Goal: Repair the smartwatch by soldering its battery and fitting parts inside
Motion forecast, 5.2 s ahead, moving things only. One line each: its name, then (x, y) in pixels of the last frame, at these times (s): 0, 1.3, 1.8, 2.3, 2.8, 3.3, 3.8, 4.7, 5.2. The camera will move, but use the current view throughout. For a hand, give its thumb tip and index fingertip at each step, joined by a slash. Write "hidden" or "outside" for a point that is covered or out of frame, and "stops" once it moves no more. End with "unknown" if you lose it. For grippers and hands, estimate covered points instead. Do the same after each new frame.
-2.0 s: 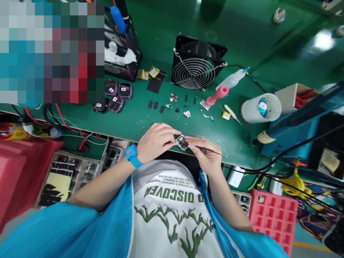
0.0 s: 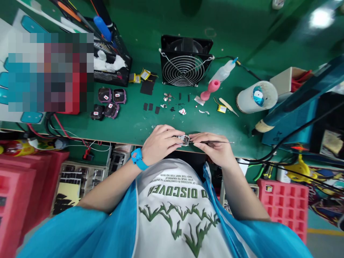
black tweezers: (212, 142) (215, 147) (213, 144) (212, 144) (208, 152) (208, 149) (206, 151) (208, 154) (215, 147)

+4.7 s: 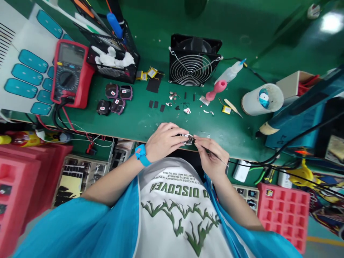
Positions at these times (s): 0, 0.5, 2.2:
black tweezers: (212, 153) (218, 146) (224, 132)
right hand: (198, 145)/(193, 145) (202, 140)/(200, 142) (198, 145)/(195, 149)

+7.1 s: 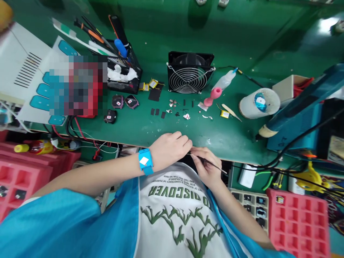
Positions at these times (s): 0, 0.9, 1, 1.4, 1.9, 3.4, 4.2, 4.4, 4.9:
black tweezers: (210, 163) (208, 159) (206, 158) (206, 156) (201, 151) (200, 154) (199, 149) (200, 149) (201, 147)
left hand: (186, 146)/(186, 146) (177, 136)/(186, 134) (176, 133)/(181, 133) (174, 142)/(171, 142) (177, 147)/(172, 148) stops
right hand: (194, 156)/(190, 156) (191, 153)/(186, 154) (191, 153)/(186, 153) (190, 154)/(187, 151) (184, 150)/(181, 148) (186, 154)/(181, 149) (186, 151)/(183, 148) stops

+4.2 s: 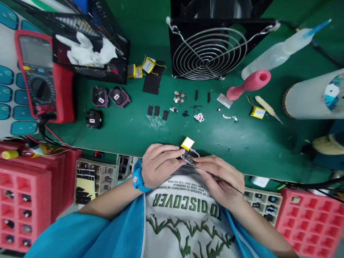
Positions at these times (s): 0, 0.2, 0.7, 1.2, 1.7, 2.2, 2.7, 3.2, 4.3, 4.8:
black tweezers: (221, 180) (223, 179) (223, 179) (222, 178) (228, 176) (225, 177) (227, 174) (222, 173) (222, 180) (220, 181)

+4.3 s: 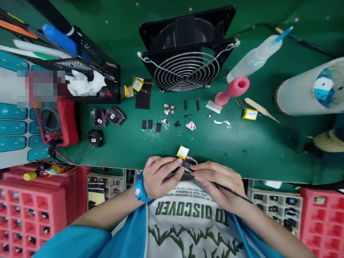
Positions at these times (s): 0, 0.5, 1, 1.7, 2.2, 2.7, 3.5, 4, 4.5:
black tweezers: (223, 187) (222, 188) (246, 163) (246, 147) (253, 151) stops
purple smartwatch body with yellow battery: (185, 165) (185, 165) (192, 160) (163, 161) stops
red test probe lead: hidden hidden hidden hidden hidden hidden (99, 203) (129, 231) outside
black test probe lead: hidden hidden hidden hidden hidden hidden (115, 202) (125, 222) outside
left hand: (182, 167)/(183, 170) (181, 169)/(182, 168) (203, 176)/(195, 159) (139, 187)/(143, 184) (86, 157)/(85, 157) unknown
right hand: (199, 179)/(190, 178) (198, 180)/(188, 180) (222, 167)/(221, 169) (231, 175)/(238, 164) (201, 179)/(206, 174) (201, 178)/(205, 177) (127, 222)/(127, 227) outside outside

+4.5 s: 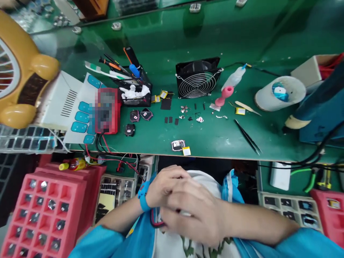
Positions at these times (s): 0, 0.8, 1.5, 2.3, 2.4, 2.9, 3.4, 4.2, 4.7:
red test probe lead: (154, 221) (158, 152) (166, 163) (167, 154) (167, 154) (167, 158) stops
black test probe lead: (156, 219) (213, 148) (182, 166) (194, 149) (191, 151) (184, 154) stops
left hand: (189, 188)/(192, 191) (168, 149)/(172, 146) (178, 165)/(179, 161) (174, 151)/(174, 150) (176, 151)/(175, 150) (173, 151)/(177, 150) stops
right hand: (165, 224)/(161, 214) (206, 144)/(204, 145) (183, 157)/(177, 159) (188, 148)/(184, 145) (186, 150)/(181, 146) (182, 152)/(176, 147) stops

